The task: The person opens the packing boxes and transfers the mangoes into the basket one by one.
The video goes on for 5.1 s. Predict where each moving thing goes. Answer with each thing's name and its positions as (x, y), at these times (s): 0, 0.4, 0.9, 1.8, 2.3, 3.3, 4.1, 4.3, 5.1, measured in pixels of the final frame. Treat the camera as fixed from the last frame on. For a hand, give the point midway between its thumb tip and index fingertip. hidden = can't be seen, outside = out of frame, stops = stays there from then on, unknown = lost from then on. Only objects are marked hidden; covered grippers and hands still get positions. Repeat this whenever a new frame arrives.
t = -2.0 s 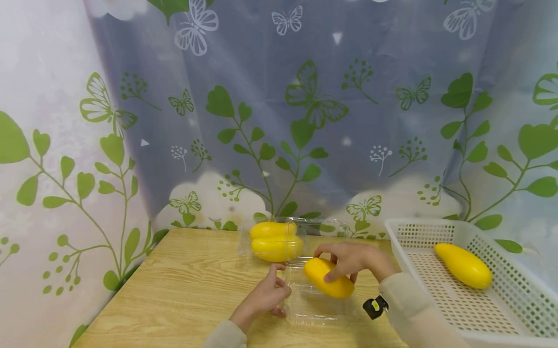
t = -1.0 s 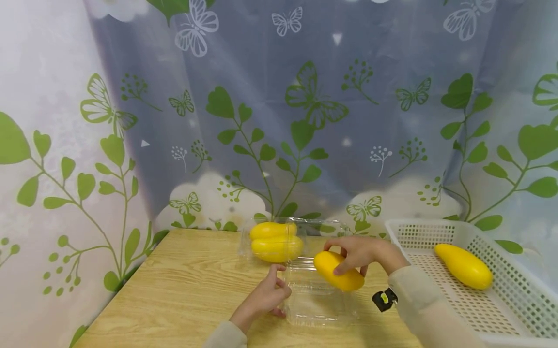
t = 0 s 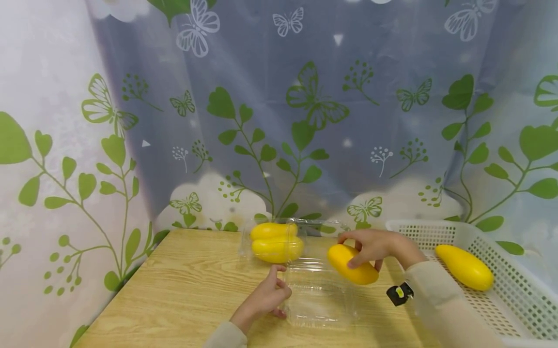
orange-yellow mango: (352, 265) (356, 263) (361, 262) (376, 256) (383, 255) (402, 252) (417, 249) (421, 248) (432, 251)
right hand: (339, 252) (342, 251) (347, 251) (360, 244) (367, 243) (385, 240) (400, 237) (404, 236) (415, 238)

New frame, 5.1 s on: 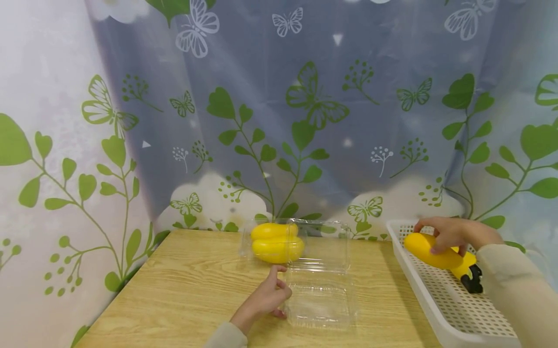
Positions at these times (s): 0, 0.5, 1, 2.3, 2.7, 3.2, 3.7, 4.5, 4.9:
orange-yellow mango: (432, 251) (435, 253) (435, 254) (432, 259) (431, 260) (427, 262) stops
right hand: (416, 238) (417, 241) (417, 242) (413, 248) (414, 249) (413, 246) (413, 247) (410, 245) (399, 231)

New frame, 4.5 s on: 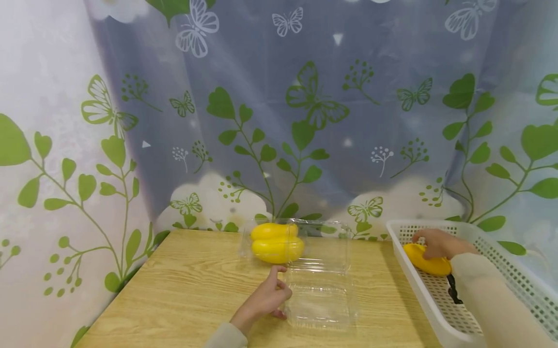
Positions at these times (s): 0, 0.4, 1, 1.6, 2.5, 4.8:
empty clear plastic clamshell box: (320, 287) (320, 287) (320, 287) (320, 287) (321, 287) (347, 276)
left hand: (289, 276) (289, 276) (289, 276) (290, 276) (290, 276) (318, 269)
right hand: (410, 245) (399, 232) (368, 231) (341, 267) (347, 274) (376, 280)

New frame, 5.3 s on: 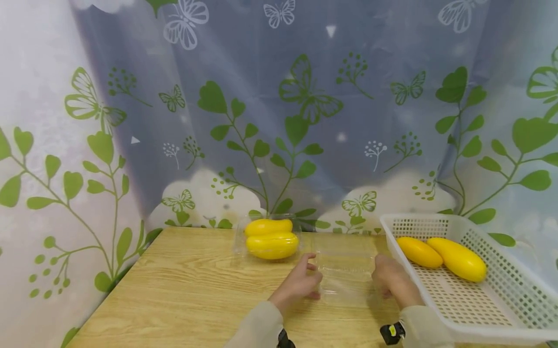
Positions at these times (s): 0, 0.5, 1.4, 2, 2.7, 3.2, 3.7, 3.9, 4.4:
left hand: (318, 260) (319, 256) (318, 248) (307, 245) (282, 234) (248, 222) (240, 226) (242, 228) (240, 232)

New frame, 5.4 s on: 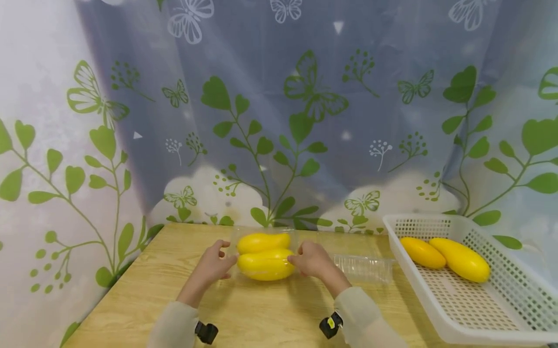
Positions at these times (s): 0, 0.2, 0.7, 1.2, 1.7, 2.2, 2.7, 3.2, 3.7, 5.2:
left hand: (237, 246) (237, 249) (237, 252) (238, 253) (241, 258) stops
right hand: (295, 256) (293, 260) (293, 262) (295, 259) (296, 260) (291, 257) (286, 264) stops

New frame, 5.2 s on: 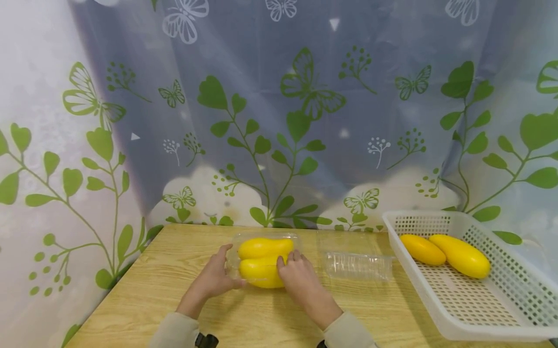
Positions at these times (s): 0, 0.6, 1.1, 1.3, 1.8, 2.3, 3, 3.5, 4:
right hand: (285, 260) (285, 260) (285, 262) (286, 261) (297, 254) (305, 253) (298, 261) stops

